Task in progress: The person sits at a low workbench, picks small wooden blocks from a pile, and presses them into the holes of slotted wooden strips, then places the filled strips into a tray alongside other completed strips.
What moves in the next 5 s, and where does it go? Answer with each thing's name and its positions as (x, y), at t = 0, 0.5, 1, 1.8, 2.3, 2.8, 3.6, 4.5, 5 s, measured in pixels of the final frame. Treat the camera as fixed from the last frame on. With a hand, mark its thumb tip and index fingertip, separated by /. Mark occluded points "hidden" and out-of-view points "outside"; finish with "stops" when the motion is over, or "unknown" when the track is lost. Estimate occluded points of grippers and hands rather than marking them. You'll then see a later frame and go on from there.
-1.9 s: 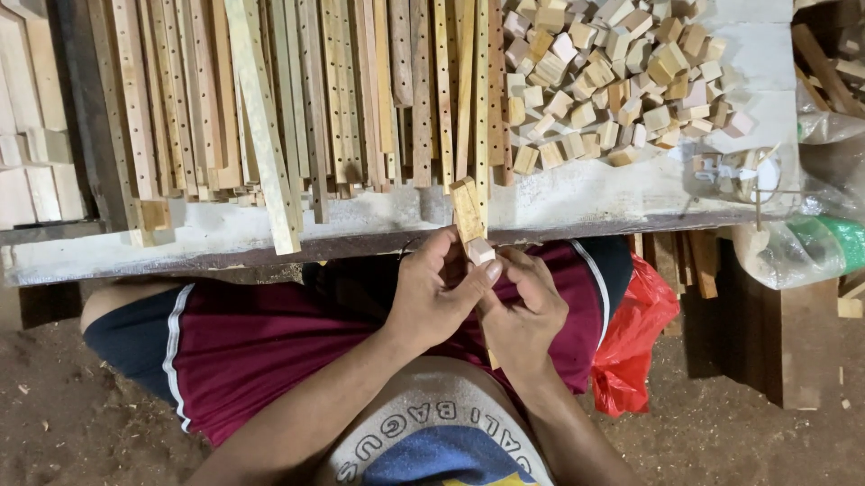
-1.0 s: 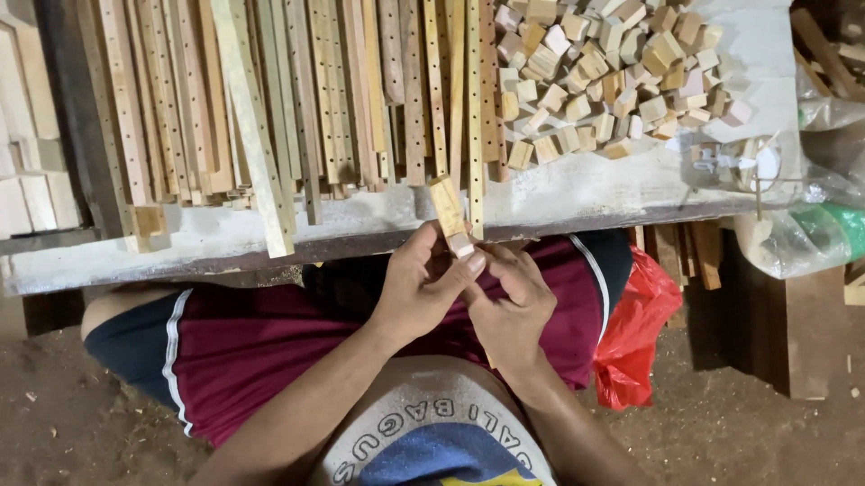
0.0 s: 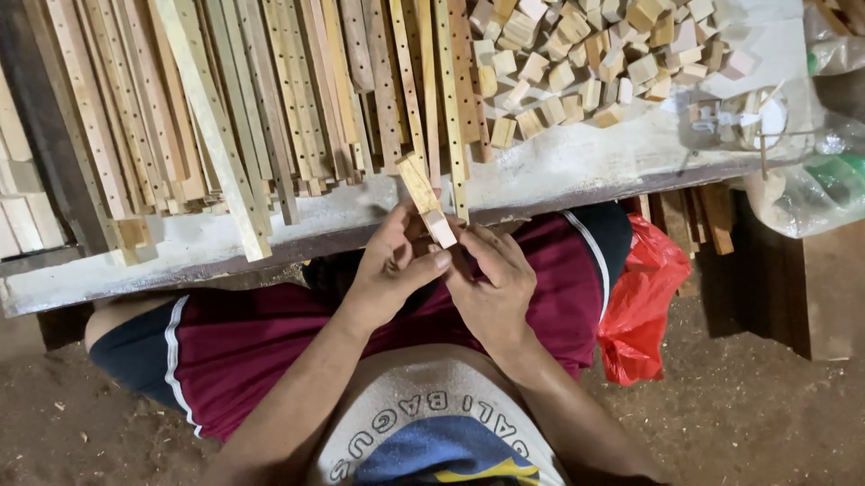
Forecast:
wooden strip with two attached blocks: (450, 250) (444, 250) (445, 250) (421, 238) (389, 238) (263, 183) outside outside outside
left hand: (450, 254)/(438, 193) (451, 245)/(446, 206) (447, 242)/(445, 210) (419, 170)/(411, 172) (365, 151)/(365, 169) (268, 275)/(255, 234) outside outside outside
right hand: (443, 242)/(454, 235) (440, 237)/(443, 235) (439, 239)/(445, 243) (457, 236)/(452, 224) (395, 248)/(394, 251) (275, 203)/(277, 209) outside outside outside

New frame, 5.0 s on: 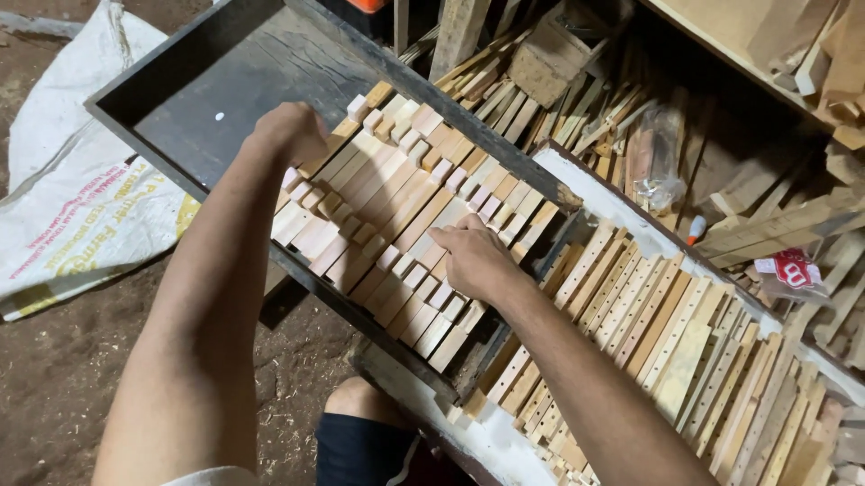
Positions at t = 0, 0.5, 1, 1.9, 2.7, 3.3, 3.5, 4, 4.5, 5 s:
wooden strip with two attached blocks: (328, 147) (338, 143) (307, 174) stops
pale yellow-green wooden strip: (684, 362) (684, 362) (684, 362) (768, 459) outside outside stops
orange-brown perforated wooden strip: hidden hidden hidden hidden hidden (689, 465) (689, 465) (689, 465) (689, 465) outside
left hand: (316, 149)/(317, 146) (325, 139)/(316, 133) (604, 412)/(592, 393) outside outside (544, 476)/(565, 455) (550, 465)/(567, 454) (543, 472)/(551, 459) (546, 480)/(550, 468) outside
right hand: (456, 257)/(437, 245) (453, 260)/(429, 238) (634, 429)/(609, 390) outside outside outside outside outside outside outside

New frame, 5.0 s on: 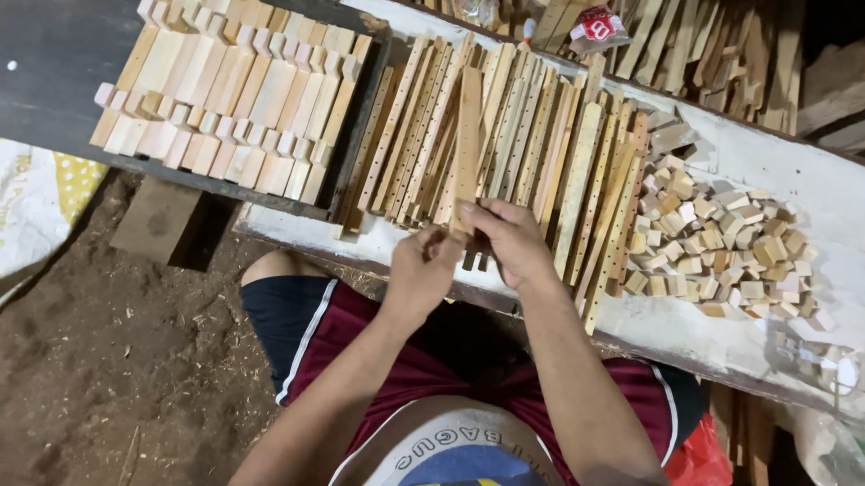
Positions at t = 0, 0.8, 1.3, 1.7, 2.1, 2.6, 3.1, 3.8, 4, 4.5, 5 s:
orange-brown perforated wooden strip: (466, 149) (446, 131) (460, 142) stops
pale pink perforated wooden strip: (392, 121) (392, 121) (392, 121) (392, 121) (392, 121) (392, 125) (467, 140) (455, 178) (457, 177) (461, 167) (473, 168)
left hand: (461, 241)/(464, 259) (403, 205)/(400, 198) (420, 228)/(421, 221) (418, 230)/(411, 224) (366, 219)/(354, 212) (372, 200)/(366, 211) (450, 252)/(457, 258) (463, 194)/(451, 175) (466, 196)/(451, 176) (468, 194)/(471, 174) (506, 199)/(487, 175)
right hand: (464, 203)/(466, 208) (476, 205)/(479, 208) (463, 192)/(460, 219) (471, 199)/(475, 221) (513, 197)/(515, 198) (504, 203)/(502, 204) (462, 194)/(469, 189) (486, 235)/(478, 236) (496, 243)/(490, 241) (498, 248)/(494, 247) (516, 270)/(526, 256)

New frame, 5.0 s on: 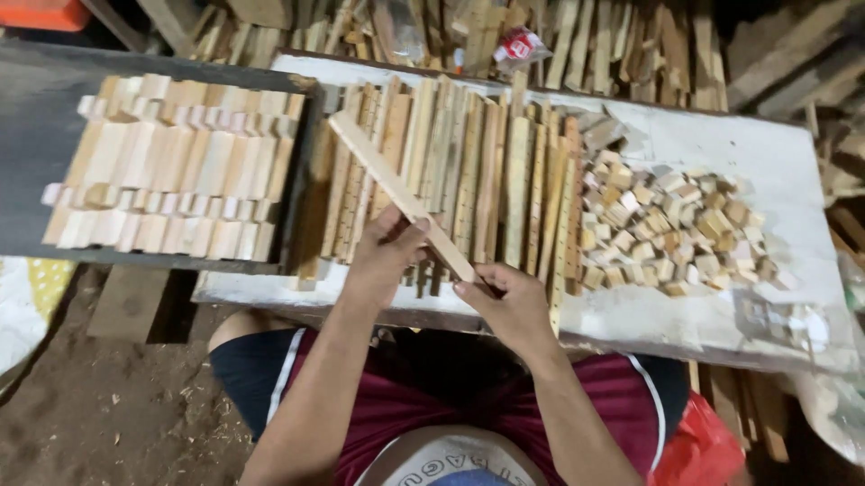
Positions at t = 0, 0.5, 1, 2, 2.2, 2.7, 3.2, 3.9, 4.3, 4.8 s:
pale pink perforated wooden strip: (403, 198) (484, 204) (506, 226) stops
small pink wooden block: hidden hidden hidden (642, 204) (634, 243) (622, 276) (623, 283) (624, 287) (623, 285) (639, 279)
left hand: (430, 223)/(416, 203) (519, 251)/(503, 256) (535, 259)/(509, 261) (588, 249)/(572, 240) (610, 239)/(593, 236) (628, 284)/(624, 273) (631, 285)/(623, 277) (631, 294)/(620, 281) (631, 296)/(618, 281) (633, 284)/(642, 268)
right hand: (456, 288)/(468, 272) (534, 300)/(533, 284) (628, 278)/(631, 275) (630, 218)/(648, 200) (619, 243)/(640, 220) (674, 297)/(667, 313) (672, 297)/(657, 322) (663, 248)/(674, 239) (664, 228)/(670, 214) (701, 284)/(689, 298)

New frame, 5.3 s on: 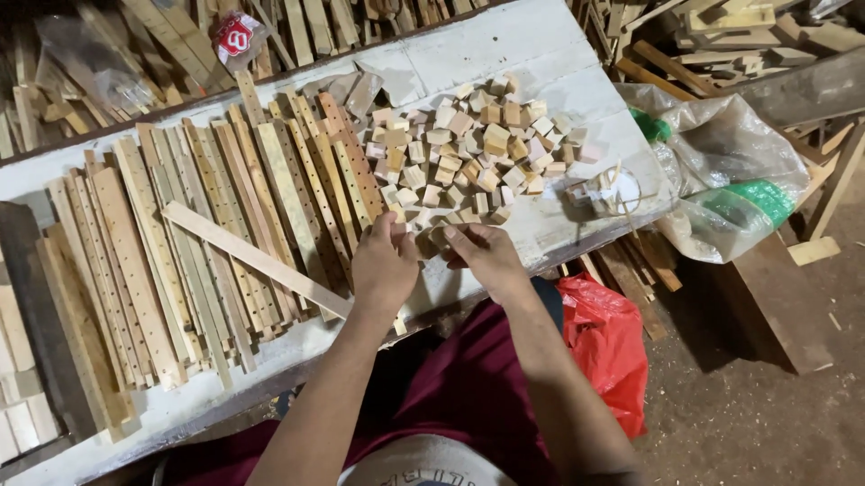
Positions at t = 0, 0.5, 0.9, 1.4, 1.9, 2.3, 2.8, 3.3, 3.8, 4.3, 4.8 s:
small cream wooden block: (439, 236) (401, 236) (377, 235) (412, 244) (431, 257) (454, 267) (449, 267) (447, 267) (476, 258) stops
small cream wooden block: hidden hidden (413, 175) (430, 238) (446, 251) (466, 261) (463, 264) (460, 262) (484, 256) (484, 254) (479, 248)
thin glue applicator stick: (641, 198) (641, 198) (641, 198) (641, 198) (641, 198) (641, 198) (641, 198) (641, 198) (639, 216) (633, 213) (633, 210)
left hand: (413, 236)/(396, 219) (416, 251)/(403, 226) (390, 246)/(376, 214) (420, 260)/(417, 229) (440, 267)/(436, 246) (448, 270)/(453, 256) (450, 268)/(445, 254) (450, 271)/(445, 259) (477, 259)/(475, 245) (478, 258)/(476, 243) (476, 252)/(478, 236)
right hand: (441, 224)/(442, 242) (426, 208)/(436, 224) (403, 187)/(421, 202) (426, 245)/(434, 240) (456, 256)/(456, 254) (468, 264)/(468, 260) (466, 262)/(468, 262) (477, 270)/(469, 261) (621, 219)/(642, 213) (634, 220)/(627, 221) (650, 215)/(632, 222)

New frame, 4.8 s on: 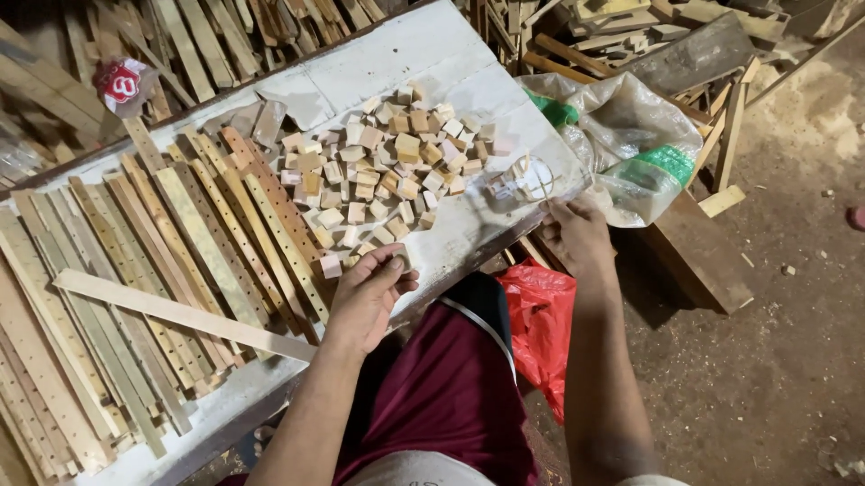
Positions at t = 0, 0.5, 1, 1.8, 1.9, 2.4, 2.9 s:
small cream wooden block: (397, 263) (400, 266) (396, 271) (372, 286) (375, 291) hidden hidden
small cream wooden block: (404, 258) (400, 255) (399, 260) (388, 275) stops
thin glue applicator stick: (538, 197) (427, 270) (426, 274) (445, 251) (443, 256) (449, 254) (417, 278)
left hand: (399, 263)/(401, 247) (386, 268)/(396, 244) (382, 271)/(398, 250) (367, 284)/(364, 267) (375, 294)/(370, 281) (402, 285)/(381, 260) (399, 295)/(390, 262)
right hand: (556, 198)/(543, 207) (453, 276)/(448, 274) (452, 282)/(448, 272) (468, 260)/(466, 259) (470, 266)/(467, 267) (474, 266)/(469, 267) (453, 285)/(450, 286)

